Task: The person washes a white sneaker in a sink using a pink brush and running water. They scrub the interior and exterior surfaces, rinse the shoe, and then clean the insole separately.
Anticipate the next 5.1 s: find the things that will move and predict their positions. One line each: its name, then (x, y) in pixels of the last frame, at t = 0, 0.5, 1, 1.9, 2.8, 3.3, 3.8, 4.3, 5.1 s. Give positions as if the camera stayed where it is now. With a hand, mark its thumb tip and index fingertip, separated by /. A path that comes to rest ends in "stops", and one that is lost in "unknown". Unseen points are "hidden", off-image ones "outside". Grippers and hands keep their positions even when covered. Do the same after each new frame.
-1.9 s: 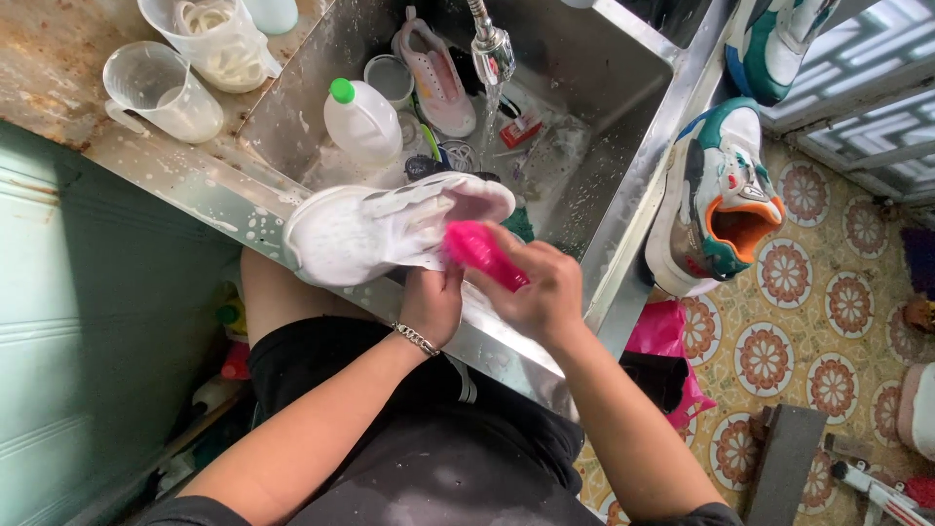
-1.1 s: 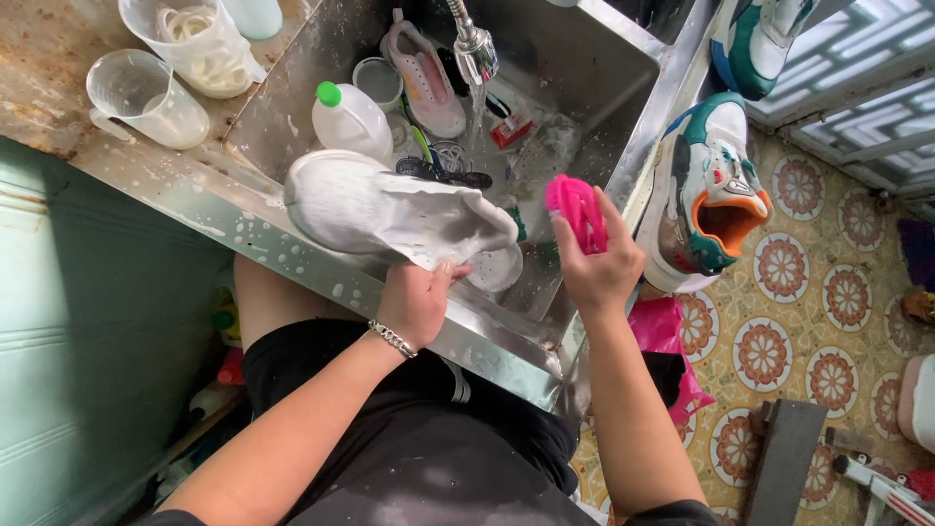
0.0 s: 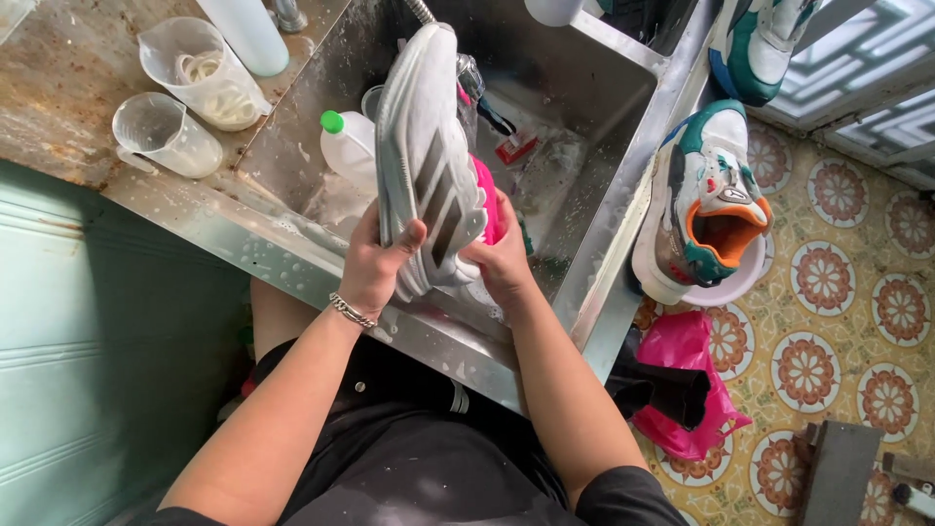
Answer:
white sneaker with grey stripes: (424, 161) (410, 119) (380, 150) (479, 193) (485, 192) (492, 198) stops
pink scrub brush: (485, 200) (494, 257) (479, 272) (494, 242) (520, 233) (504, 251) (489, 273) stops
left hand: (434, 217)/(417, 188) (412, 211)/(343, 139) (358, 162)/(374, 176) (455, 193)/(452, 208) (453, 204)/(449, 219) stops
right hand: (448, 244)/(475, 185) (489, 274)/(503, 250) (474, 293)/(489, 267) (479, 257)/(491, 231) (504, 251)/(520, 233) (490, 266)/(502, 244) (470, 286)/(484, 263) (466, 288)/(482, 266) (473, 284)/(492, 263)

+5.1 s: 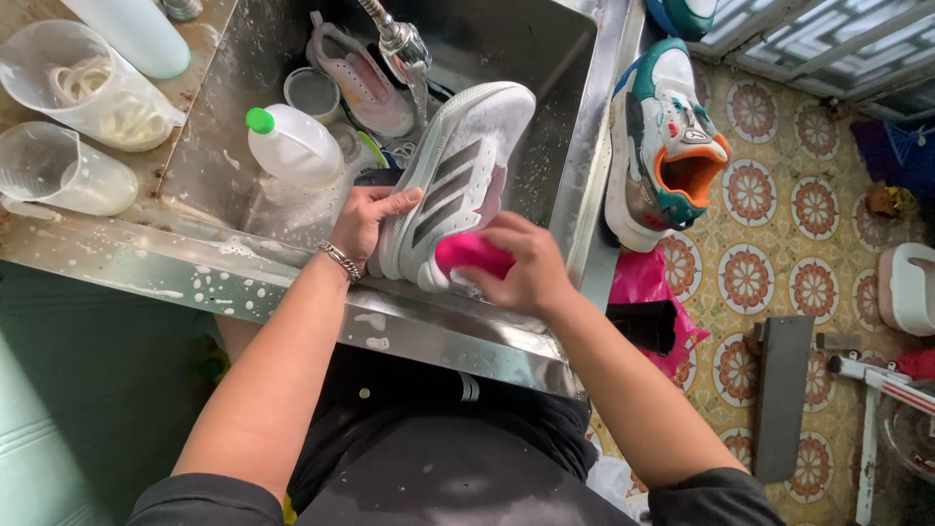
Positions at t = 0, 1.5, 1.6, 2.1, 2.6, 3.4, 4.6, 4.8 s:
white sneaker with grey stripes: (456, 181) (482, 185) (470, 177) (474, 181) (469, 189) (488, 196) (460, 167) (435, 139)
pink scrub brush: (473, 254) (485, 247) (505, 224) (494, 233) (487, 248) (478, 266) (512, 208) (491, 183)
left hand: (418, 197)/(418, 210) (428, 197)/(426, 206) (423, 191)/(423, 201) (418, 199)/(418, 206) (428, 201)/(428, 205) (423, 208)/(425, 210) (398, 180)/(399, 188) (367, 160)/(362, 159)
right hand: (458, 271)/(472, 245) (472, 258)/(490, 238) (492, 237)/(511, 225) (478, 247)/(495, 227) (469, 258)/(483, 238) (455, 282)/(470, 254) (504, 221)/(522, 197) (491, 205)/(502, 167)

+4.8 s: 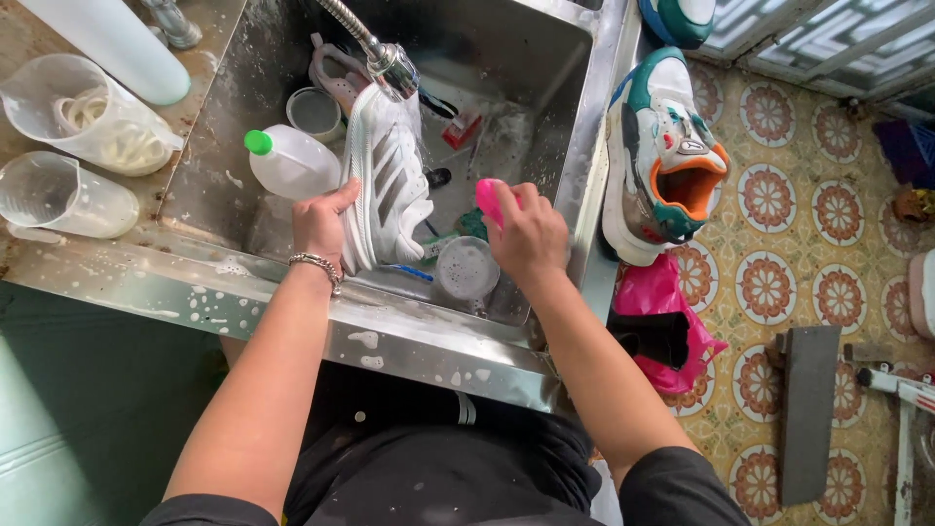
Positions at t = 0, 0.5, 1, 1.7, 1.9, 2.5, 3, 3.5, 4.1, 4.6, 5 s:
white sneaker with grey stripes: (386, 178) (375, 102) (347, 66) (338, 52) (349, 66) (442, 156) (425, 162) stops
white shoelace bundle: hidden hidden hidden hidden hidden (519, 141) (447, 143) (412, 143) (428, 151) (463, 197) hidden
left hand: (360, 183)/(357, 181) (360, 116)/(345, 112) (332, 100)/(328, 103) (309, 86)/(320, 109) (330, 79)/(336, 114) (418, 163)/(417, 168) (402, 165)/(374, 132) (421, 107)/(426, 107) (437, 119)/(437, 119) (441, 144)/(443, 151) (420, 148)/(431, 148)
right hand: (487, 224)/(496, 187) (436, 192)/(440, 172) (406, 177)/(407, 176) (419, 180)/(421, 165) (423, 188)/(427, 168) (526, 122)/(527, 128) (453, 127)/(443, 139) (406, 155)/(403, 136) (432, 130)/(448, 84) (451, 154)/(445, 171) (467, 288)/(465, 281)

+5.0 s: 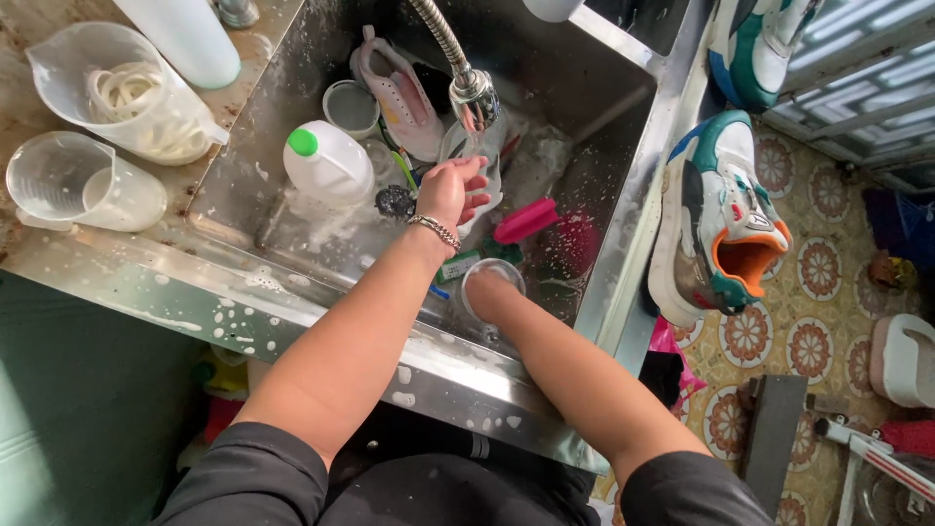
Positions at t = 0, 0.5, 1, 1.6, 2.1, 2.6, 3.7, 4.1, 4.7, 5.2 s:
white shoelace bundle: hidden hidden hidden hidden hidden (512, 241) (500, 236) (489, 251) (490, 162) (470, 156)
left hand: (478, 161)/(486, 162) (515, 176)/(531, 226) (501, 169)/(534, 159) (487, 167)/(534, 139) (502, 179)/(527, 154) (501, 168)/(524, 146) (475, 149)/(498, 136) (467, 135)/(504, 138) (414, 98)/(446, 138) (434, 101)/(450, 128)
right hand: (479, 299)/(478, 291) (517, 208)/(510, 228) (518, 189)/(535, 126) (487, 241)/(487, 182) (505, 195)/(532, 118) (531, 228)/(536, 167) (496, 242)/(509, 184) (485, 237)/(488, 183) (518, 151)/(491, 131) (473, 135)/(464, 157)

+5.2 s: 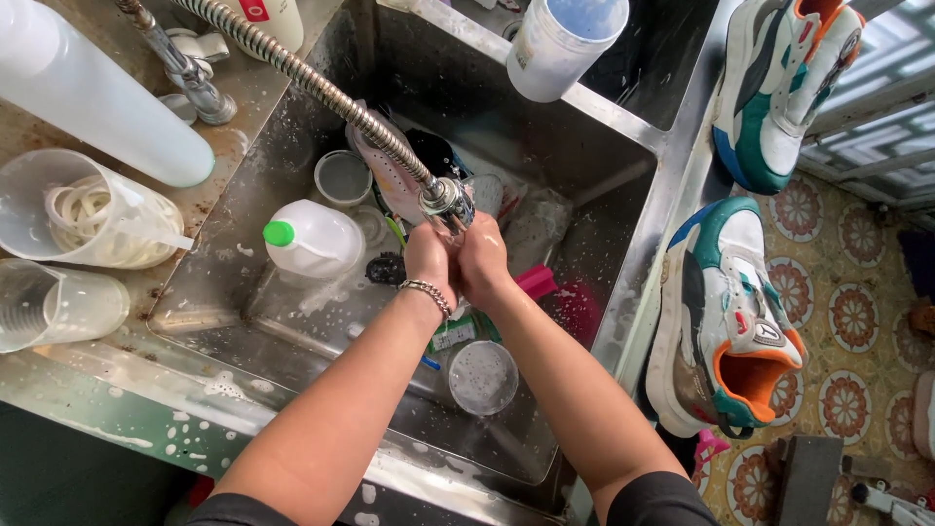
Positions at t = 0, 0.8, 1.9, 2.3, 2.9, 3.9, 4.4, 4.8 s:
white shoelace bundle: (453, 238) (457, 248) (463, 240) (448, 250) (458, 250) (454, 246) (453, 253) (452, 259)
left hand: (413, 187)/(433, 209) (431, 219)/(453, 225) (434, 209)/(438, 205) (373, 204)/(378, 202) (439, 216)/(438, 242) (438, 227)/(447, 206) (482, 214)/(478, 260) (449, 188)/(415, 187)
right hand: (458, 215)/(447, 238) (480, 203)/(461, 259) (482, 206)/(473, 184) (462, 226)/(444, 208) (464, 205)/(442, 213) (485, 205)/(505, 175) (466, 214)/(460, 197) (459, 223)/(459, 202)

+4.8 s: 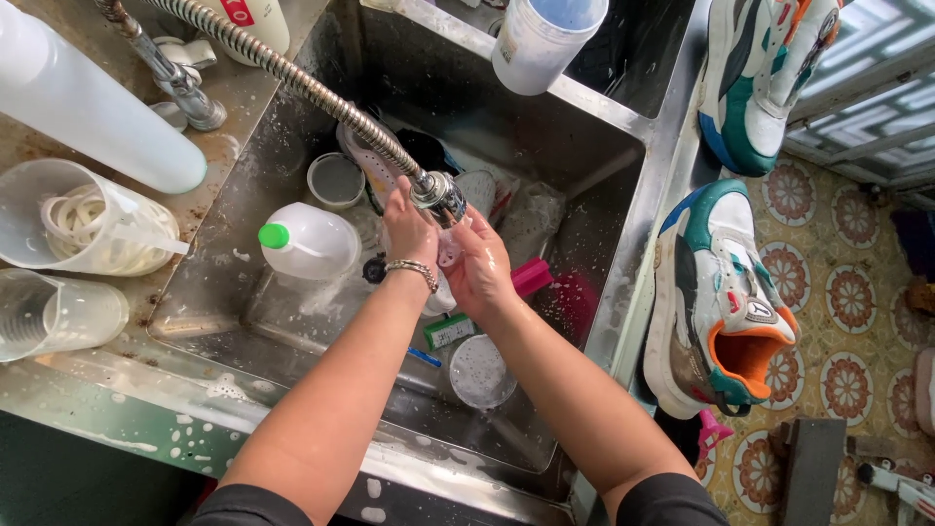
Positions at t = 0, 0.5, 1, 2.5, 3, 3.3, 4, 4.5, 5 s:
white sneaker with grey stripes: (465, 219) (465, 219) (439, 258) outside (491, 436) (491, 391) (512, 335) hidden (551, 343)
white shoelace bundle: (446, 254) (427, 226) hidden hidden hidden hidden hidden hidden hidden
left hand: (439, 185)/(406, 185) (407, 190)/(418, 208) (427, 207)/(428, 204) (425, 272)/(403, 212) (427, 254)/(412, 199) (422, 249)/(413, 189) (445, 239)/(437, 208) (461, 240)/(441, 236) (447, 254)/(443, 235)
right hand: (451, 218)/(450, 198) (468, 210)/(492, 225) (463, 259)/(477, 249) (419, 276)/(450, 265) (434, 261)/(465, 232) (439, 255)/(463, 230) (447, 240)/(470, 209) (485, 208)/(512, 201) (496, 210)/(518, 208)

